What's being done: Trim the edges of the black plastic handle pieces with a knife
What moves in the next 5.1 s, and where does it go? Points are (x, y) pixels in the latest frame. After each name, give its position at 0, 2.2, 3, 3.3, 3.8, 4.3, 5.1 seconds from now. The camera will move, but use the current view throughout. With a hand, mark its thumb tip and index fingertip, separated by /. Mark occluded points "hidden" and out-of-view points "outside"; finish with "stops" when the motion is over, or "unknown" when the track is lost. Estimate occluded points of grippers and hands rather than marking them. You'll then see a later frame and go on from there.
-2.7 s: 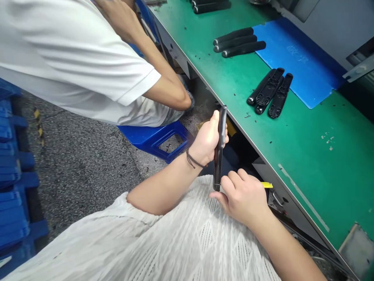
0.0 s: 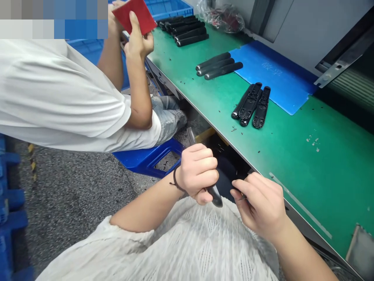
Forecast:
yellow utility knife: hidden outside (364, 223) (345, 254) (234, 199) (225, 203) (282, 178)
black plastic handle piece: (205, 173) (244, 99) (237, 104) stops
black plastic handle piece: hidden outside (315, 195) (307, 215) (189, 145) (199, 149) (214, 161)
left hand: (220, 202)/(206, 182) (286, 90)/(300, 80) (323, 190)/(324, 168) (311, 204)/(308, 199) (183, 129)/(198, 117) (193, 130)/(205, 120) (218, 151)/(223, 132)
right hand: (237, 192)/(232, 188) outside (329, 197)/(335, 193) (333, 220)/(317, 219) (220, 191)/(221, 175) (204, 197)/(204, 198) (258, 161)/(251, 157)

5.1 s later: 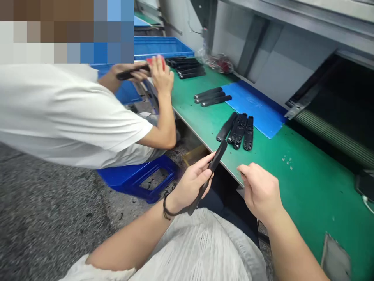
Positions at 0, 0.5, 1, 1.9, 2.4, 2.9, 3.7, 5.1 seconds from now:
yellow utility knife: (260, 190) (292, 172) (268, 189) (247, 199) (239, 205) (239, 202) (241, 221) (259, 200)
black plastic handle piece: (207, 177) (229, 198) (229, 190) (227, 177) (217, 168) (195, 162) (208, 198) (227, 205)
left hand: (212, 168)/(216, 152) (229, 190)/(238, 175) unknown
right hand: (243, 176)/(237, 174) (246, 183)/(271, 182) (236, 188)/(253, 193) (213, 211)/(232, 205) (206, 210)/(226, 212) (227, 194)/(216, 175) (224, 217)/(219, 213) (233, 199)/(240, 206)

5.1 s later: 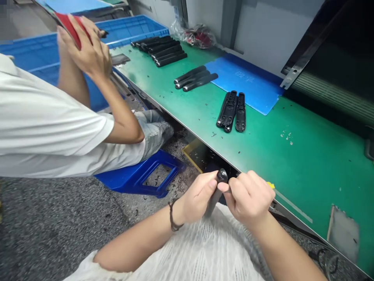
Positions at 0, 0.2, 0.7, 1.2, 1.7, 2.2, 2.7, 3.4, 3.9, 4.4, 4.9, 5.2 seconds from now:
yellow utility knife: (250, 183) (253, 188) (254, 175) (250, 175) (254, 181) (261, 180) (242, 187) (228, 195) (226, 192) (222, 172) (218, 178) (222, 191)
black plastic handle piece: (216, 193) (209, 195) (211, 196) (211, 197) (215, 193) (216, 197) (214, 186) (202, 168) (188, 160) (182, 160) (192, 156) (193, 174)
left hand: (216, 177)/(217, 193) (211, 172)/(219, 187) (214, 177)/(213, 195) (214, 171)/(216, 189) (213, 184)/(211, 200) (218, 175)/(218, 194) (213, 158)/(217, 178) (193, 135)/(205, 155) (171, 128)/(183, 142) (164, 145)/(171, 149) (177, 143)/(171, 142) (199, 169)/(195, 176)
right hand: (220, 186)/(230, 192) (233, 180)/(231, 181) (216, 182)/(239, 184) (217, 182)/(236, 184) (218, 192)/(242, 193) (221, 186)/(239, 186) (209, 197)/(227, 194) (194, 214)/(218, 206) (193, 197)/(212, 200) (220, 173)/(209, 159) (206, 175)/(205, 171) (211, 185)/(209, 183)

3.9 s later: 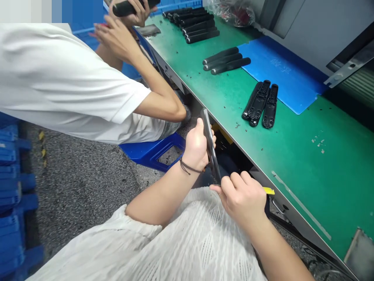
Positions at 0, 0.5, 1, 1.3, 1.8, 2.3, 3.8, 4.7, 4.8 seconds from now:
yellow utility knife: (245, 188) (238, 167) (238, 172) (244, 187) (249, 177) (246, 180) (269, 181) (265, 184) (265, 184)
black plastic handle piece: (210, 148) (200, 146) (215, 145) (214, 163) (208, 172) (215, 177) (220, 170) stops
left hand: (199, 112)/(209, 129) (185, 129)/(192, 134) (203, 129)/(195, 126) (221, 159)/(215, 165) (214, 164)/(209, 169) (223, 172)/(213, 175) (229, 156)/(219, 174) stops
right hand: (212, 185)/(229, 192) (236, 168)/(227, 151) (227, 167)/(225, 163) (232, 178)/(232, 176) (239, 169)/(230, 170) (213, 196)/(235, 193) (228, 187)/(250, 189) (232, 186)/(245, 190) (231, 186)/(246, 193)

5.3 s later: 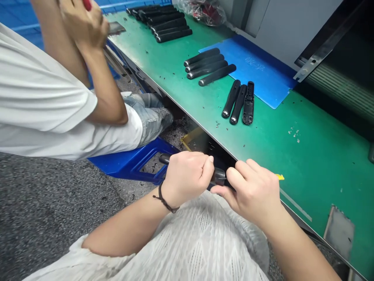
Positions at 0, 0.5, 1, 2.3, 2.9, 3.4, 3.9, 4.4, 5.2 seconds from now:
yellow utility knife: (251, 178) (250, 175) (254, 175) (250, 177) (257, 165) (264, 186) (260, 191) (267, 174) (362, 113)
black plastic handle piece: (193, 168) (208, 186) (215, 184) (213, 193) (214, 193) (219, 184) (216, 179) (223, 163) (228, 120)
left hand: (211, 158)/(201, 176) (223, 166)/(213, 183) (227, 177)/(211, 192) (221, 178)/(213, 198) (220, 181)/(212, 200) (224, 190)/(211, 191) (223, 181)/(211, 184) (239, 171)/(225, 171) unknown
right hand: (213, 186)/(235, 186) (230, 172)/(235, 180) (222, 185)/(240, 181) (239, 179)/(235, 176) (242, 164)/(241, 162) (222, 199)/(241, 195) (239, 189)/(246, 199) (249, 169)/(250, 169) (346, 103)/(349, 103)

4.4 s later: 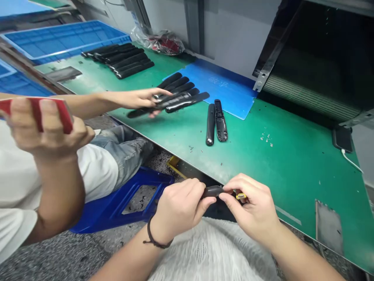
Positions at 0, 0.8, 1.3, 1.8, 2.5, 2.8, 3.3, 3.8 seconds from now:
yellow utility knife: (241, 197) (313, 110) outside (329, 177) (206, 233) (199, 271) (180, 243) (172, 210)
black plastic handle piece: (196, 195) (200, 143) (201, 125) stops
black plastic handle piece: hidden hidden (363, 66) (271, 184) (188, 230) (133, 229) (130, 201) (113, 202)
right hand: (223, 196)/(223, 196) (299, 104)/(302, 103) (355, 91)/(360, 94) (303, 181)/(304, 179) (186, 223)/(183, 225) (174, 235)/(158, 235) (160, 251)/(147, 260) (162, 204)/(148, 194)

